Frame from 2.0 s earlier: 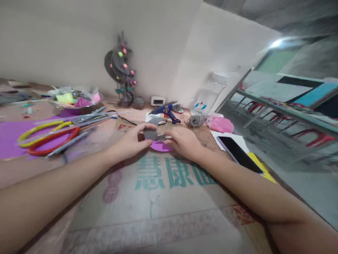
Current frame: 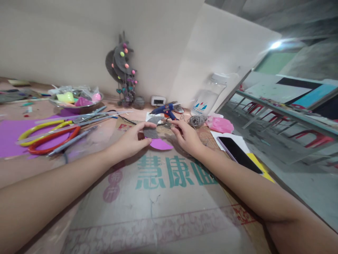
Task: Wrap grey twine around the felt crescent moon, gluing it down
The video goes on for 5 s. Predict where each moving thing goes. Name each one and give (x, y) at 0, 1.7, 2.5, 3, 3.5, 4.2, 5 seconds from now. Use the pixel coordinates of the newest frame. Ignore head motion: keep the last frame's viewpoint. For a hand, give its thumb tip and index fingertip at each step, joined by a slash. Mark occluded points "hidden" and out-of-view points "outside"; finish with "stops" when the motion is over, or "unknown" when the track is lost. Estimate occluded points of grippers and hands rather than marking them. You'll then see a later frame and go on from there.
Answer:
grey twine strand: (168, 124) (160, 145) (163, 144) (161, 138) (162, 136) (159, 144) (157, 138)
right hand: (173, 129)/(168, 122) (161, 150)/(157, 145) (163, 146)/(166, 147) (161, 142)/(159, 136) (162, 138)/(163, 140) (163, 144)/(164, 143) (172, 119)/(173, 113)

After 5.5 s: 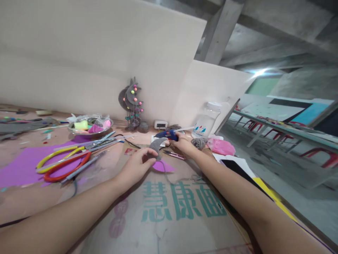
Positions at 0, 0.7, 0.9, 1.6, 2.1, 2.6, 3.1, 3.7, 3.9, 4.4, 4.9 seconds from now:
purple felt crescent moon partly wrapped in grey twine: (157, 154) (154, 151) (152, 151) (152, 149) (152, 150) (152, 149) (153, 150) (150, 149) (150, 149) (151, 151) (155, 153)
blue hot glue gun: (168, 135) (188, 145) (184, 154) (181, 161) (181, 161) (181, 160) (181, 155) (181, 130) (171, 133) stops
left hand: (155, 158)/(157, 156) (151, 155)/(153, 152) (150, 156)/(153, 154) (152, 156)/(153, 152) (152, 157)/(153, 153) (152, 157)/(154, 153) (151, 157)/(153, 153) (154, 157)/(152, 149) (153, 158)/(150, 147) (154, 155)/(152, 148) (153, 155)/(155, 152)
right hand: (170, 140)/(171, 136) (181, 151)/(180, 152) (180, 160)/(180, 160) (177, 165)/(179, 165) (177, 166)/(178, 166) (177, 165)/(177, 164) (177, 159)/(179, 159) (178, 135)/(180, 137) (170, 137)/(173, 136) (177, 144)/(176, 136) (163, 163)/(163, 157)

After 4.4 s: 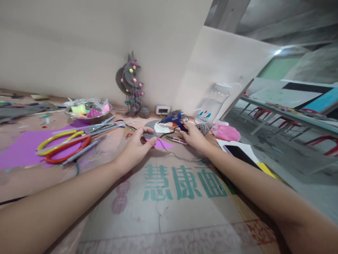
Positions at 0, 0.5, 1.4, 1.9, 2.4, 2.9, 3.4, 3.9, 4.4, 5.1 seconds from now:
purple felt crescent moon partly wrapped in grey twine: (152, 135) (156, 138) (155, 137) (156, 139) (158, 141) (159, 142) (160, 143) (157, 140) stops
grey twine strand: (164, 147) (165, 148) (169, 141) (169, 145) (168, 144) (169, 144) (170, 142) (169, 146) stops
left hand: (155, 139)/(153, 132) (154, 139)/(156, 136) (152, 140)/(155, 135) (153, 142)/(156, 137) (154, 144)/(157, 139) (155, 146)/(159, 141) (156, 146)/(160, 142) (155, 143)/(157, 138) (158, 139)/(159, 134) (152, 131)/(158, 138)
right hand: (180, 130)/(179, 121) (164, 147)/(164, 141) (172, 142)/(168, 136) (174, 143)/(167, 138) (168, 144)/(168, 145) (169, 143)/(169, 144) (172, 140)/(168, 138) (167, 146)/(169, 149) (168, 145)/(170, 150) (169, 143)/(171, 149)

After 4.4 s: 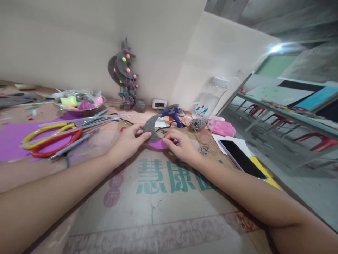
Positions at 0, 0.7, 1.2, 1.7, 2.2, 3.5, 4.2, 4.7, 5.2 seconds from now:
left hand: (154, 132)/(154, 127) (147, 125)/(154, 132) (148, 126)/(152, 133) (147, 129)/(146, 140) (149, 130)/(152, 137) (150, 132)/(153, 140) (148, 132)/(153, 136) (151, 133)/(154, 135) (149, 130)/(149, 138)

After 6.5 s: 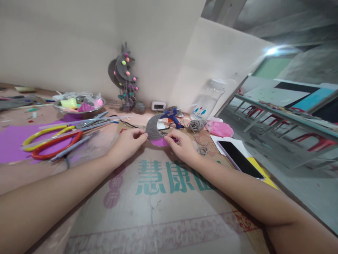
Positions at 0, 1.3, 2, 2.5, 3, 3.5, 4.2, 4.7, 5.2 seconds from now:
grey twine strand: (165, 137) (170, 132) (165, 131) (164, 134) (165, 135) (165, 137) (162, 148) (156, 153) (156, 153)
left hand: (148, 134)/(150, 139) (149, 128)/(149, 136) (149, 128)/(149, 135) (149, 129)/(148, 137) (152, 130)/(150, 138) (146, 125)/(143, 133) (148, 128)/(145, 135) (150, 129)/(143, 140) (150, 129)/(144, 136)
right hand: (166, 137)/(168, 143) (172, 129)/(166, 129) (171, 129)/(164, 133) (165, 135)/(164, 136) (165, 134)/(166, 136) (163, 141)/(166, 139) (171, 139)/(168, 138) (175, 125)/(176, 117) (169, 116)/(170, 117)

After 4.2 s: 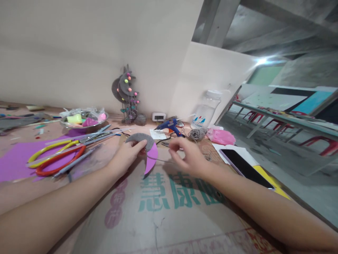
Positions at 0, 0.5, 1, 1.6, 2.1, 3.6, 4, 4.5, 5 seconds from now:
blue hot glue gun: (170, 126) (170, 126) (172, 120) (184, 150) (177, 158) (175, 159) (175, 159) (175, 158) (177, 156)
grey twine strand: (163, 160) (158, 166) stops
right hand: (172, 150)/(169, 149) (176, 135)/(176, 127) (169, 126)/(170, 127) (176, 154)/(176, 155) (169, 164)/(172, 161) (168, 165)/(173, 165) (167, 164)/(172, 165) (168, 163)/(173, 163) (168, 161)/(169, 157)

